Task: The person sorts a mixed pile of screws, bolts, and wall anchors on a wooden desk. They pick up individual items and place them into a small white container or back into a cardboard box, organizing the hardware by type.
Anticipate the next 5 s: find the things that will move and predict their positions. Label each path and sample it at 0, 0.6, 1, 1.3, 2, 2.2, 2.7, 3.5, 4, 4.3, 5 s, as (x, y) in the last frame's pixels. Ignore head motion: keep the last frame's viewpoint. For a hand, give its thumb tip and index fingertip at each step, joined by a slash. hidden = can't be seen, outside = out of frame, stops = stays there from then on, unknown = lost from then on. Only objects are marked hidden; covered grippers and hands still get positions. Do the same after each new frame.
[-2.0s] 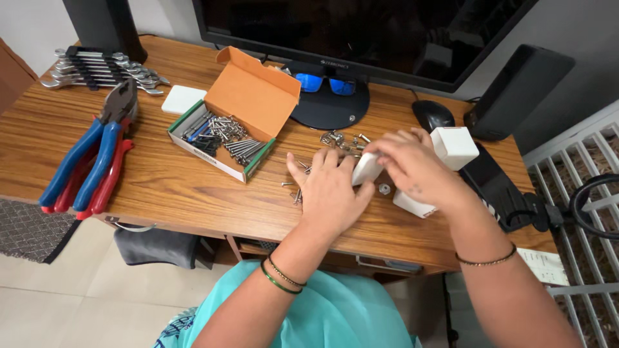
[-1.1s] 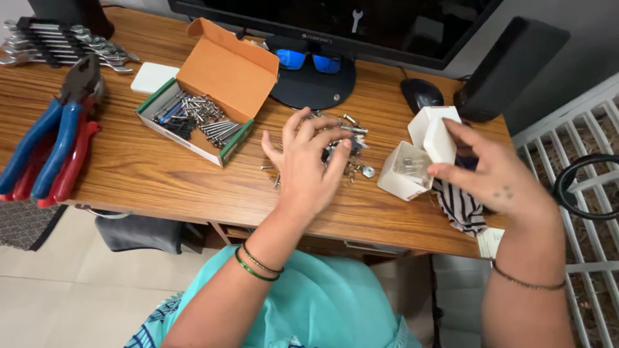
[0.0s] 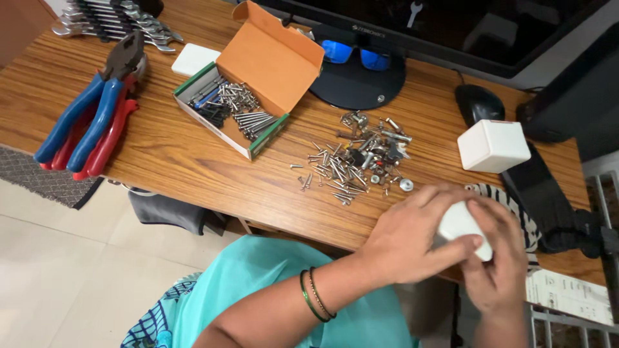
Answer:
white square lid: (464, 229) (455, 221) (459, 220) (483, 136) (429, 79) stops
white container holding small hardware: (447, 237) (443, 233) (440, 230) (454, 147) (414, 96) stops
empty white container: (493, 147) (493, 147) (493, 147) (487, 146) (476, 144) (462, 157) (460, 151) stops
left hand: (476, 244)/(468, 194) (456, 232)/(458, 181) (470, 236)/(451, 174) (464, 241)/(435, 169) (457, 245)/(446, 191) (456, 254)/(453, 220) (306, 180)/(313, 158) (319, 161)/(324, 140) (329, 170)/(338, 149) (313, 156)/(319, 141) (329, 169)/(331, 146)
right hand: (459, 246)/(470, 204) (462, 246)/(466, 202) (454, 243)/(469, 201) (470, 166)/(493, 121) (488, 116)/(515, 110) (457, 150)/(475, 122) (397, 162)/(393, 139) (383, 153)/(378, 138) (371, 153)/(363, 144) (369, 153)/(365, 143) (377, 145)/(372, 141)

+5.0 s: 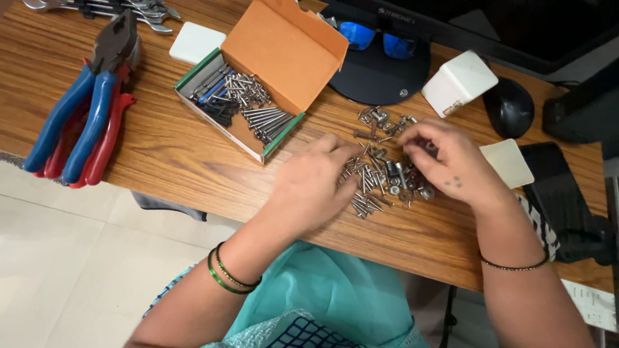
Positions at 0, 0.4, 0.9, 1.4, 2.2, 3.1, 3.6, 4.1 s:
long silver screw: hidden hidden (403, 145) (375, 166) (388, 155) (382, 148) (364, 137) (292, 101)
small bunch of silver screws: hidden hidden hidden hidden (363, 182) (378, 145) (355, 141) (263, 94)
left hand: (357, 178)/(360, 151) (358, 179)/(373, 162) (363, 177)/(365, 173) (362, 164)/(360, 160) (364, 185)/(363, 181) (378, 156)/(379, 144) (360, 146)/(365, 129) (274, 112)/(273, 77)
right hand: (408, 148)/(401, 142) (394, 149)/(389, 139) (407, 152)/(410, 144) (382, 166)/(377, 156) (390, 160)/(392, 152) (392, 158)/(392, 151) (373, 153)/(368, 144) (309, 107)/(299, 94)

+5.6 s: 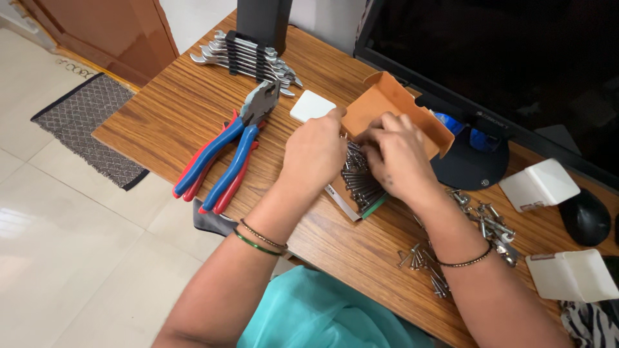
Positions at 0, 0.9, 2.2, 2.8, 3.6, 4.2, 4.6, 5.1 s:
cardboard box with orange flap: (372, 155) (372, 155) (362, 147) (379, 168) stops
left hand: (339, 139)/(342, 113) (350, 150)/(357, 132) (370, 211)/(372, 193) (423, 257)/(428, 238) (419, 256)/(423, 255) (415, 324)/(421, 305) (434, 277)/(441, 266) (362, 295)/(367, 279)
right hand: (365, 149)/(355, 141) (433, 188)/(423, 175) (449, 227)/(444, 216) (442, 232)/(443, 227) (450, 224)/(442, 212) (447, 228)/(439, 216) (442, 232)/(437, 222) (445, 236)/(442, 225)

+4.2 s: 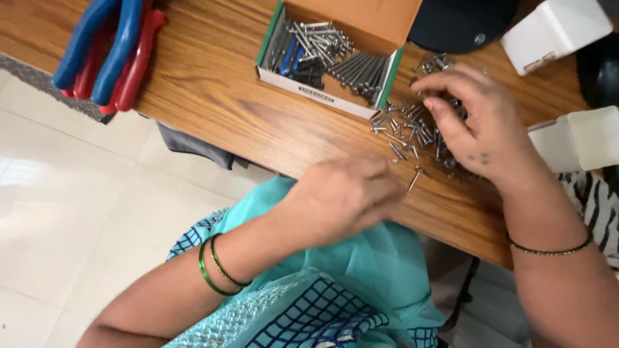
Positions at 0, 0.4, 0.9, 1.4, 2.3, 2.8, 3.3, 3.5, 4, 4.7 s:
thin silver screw: (414, 180) (414, 180) (414, 180) (414, 180) (418, 158) (352, 64) hidden hidden hidden hidden
left hand: (388, 216)/(394, 196) (412, 163)/(420, 150) (350, 196)/(355, 180) (341, 192)/(342, 180) (340, 247)/(353, 238) (323, 79)/(337, 36) (318, 73)/(333, 47) (321, 78)/(333, 44) (412, 169)/(402, 160) (381, 139)/(363, 125)
right hand: (430, 102)/(420, 87) (423, 109)/(417, 96) (424, 111)/(420, 97) (460, 195)/(463, 167) (418, 163)/(421, 150) (362, 77)/(349, 61) (337, 91)/(330, 79) (366, 98)/(355, 78) (434, 163)/(442, 149) (414, 133)/(394, 111)

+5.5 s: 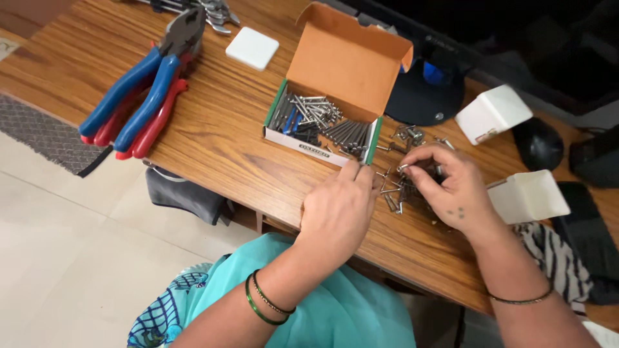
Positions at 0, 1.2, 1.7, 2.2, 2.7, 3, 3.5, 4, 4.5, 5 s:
left hand: (376, 189)/(366, 184) (375, 184)/(375, 179) (321, 131)/(340, 119) (351, 145)/(347, 141) (381, 200)/(381, 182) (389, 192)/(390, 180) (389, 186)/(394, 174) (344, 123)/(345, 120) (339, 127)/(346, 124) (363, 214)/(358, 202)
right hand: (412, 170)/(408, 163) (354, 138)/(357, 130) (394, 144)/(389, 136) (399, 171)/(392, 158) (403, 160)/(411, 153) (406, 161)/(413, 153) (407, 155)/(413, 145) (403, 154)/(406, 146) (369, 152)/(372, 145) (397, 196)/(404, 191)

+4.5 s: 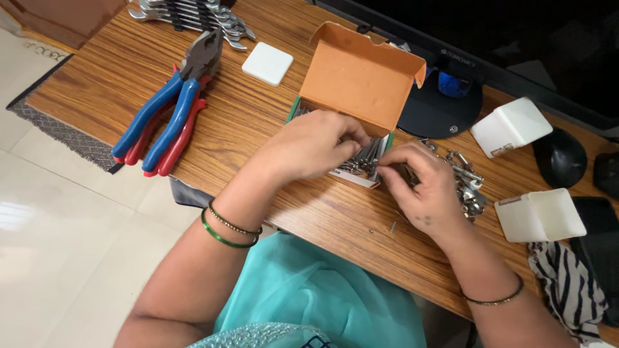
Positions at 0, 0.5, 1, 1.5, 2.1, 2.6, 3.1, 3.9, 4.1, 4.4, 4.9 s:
left hand: (352, 146)/(360, 142) (372, 234)/(368, 220) (392, 213)/(390, 211) (400, 200)/(403, 191) (407, 199)/(405, 190) (449, 174)/(449, 179) (414, 147)/(433, 170) (386, 154)/(364, 165) (387, 157)/(376, 158) (407, 148)/(408, 137) (402, 152)/(397, 142)
right hand: (381, 171)/(384, 164) (409, 215)/(417, 209) (431, 188)/(441, 186) (430, 196)/(430, 183) (432, 200)/(433, 190) (456, 170)/(455, 163) (436, 185)/(433, 173) (440, 157)/(439, 155) (458, 146)/(455, 141) (445, 157)/(436, 145) (437, 183)/(439, 173)

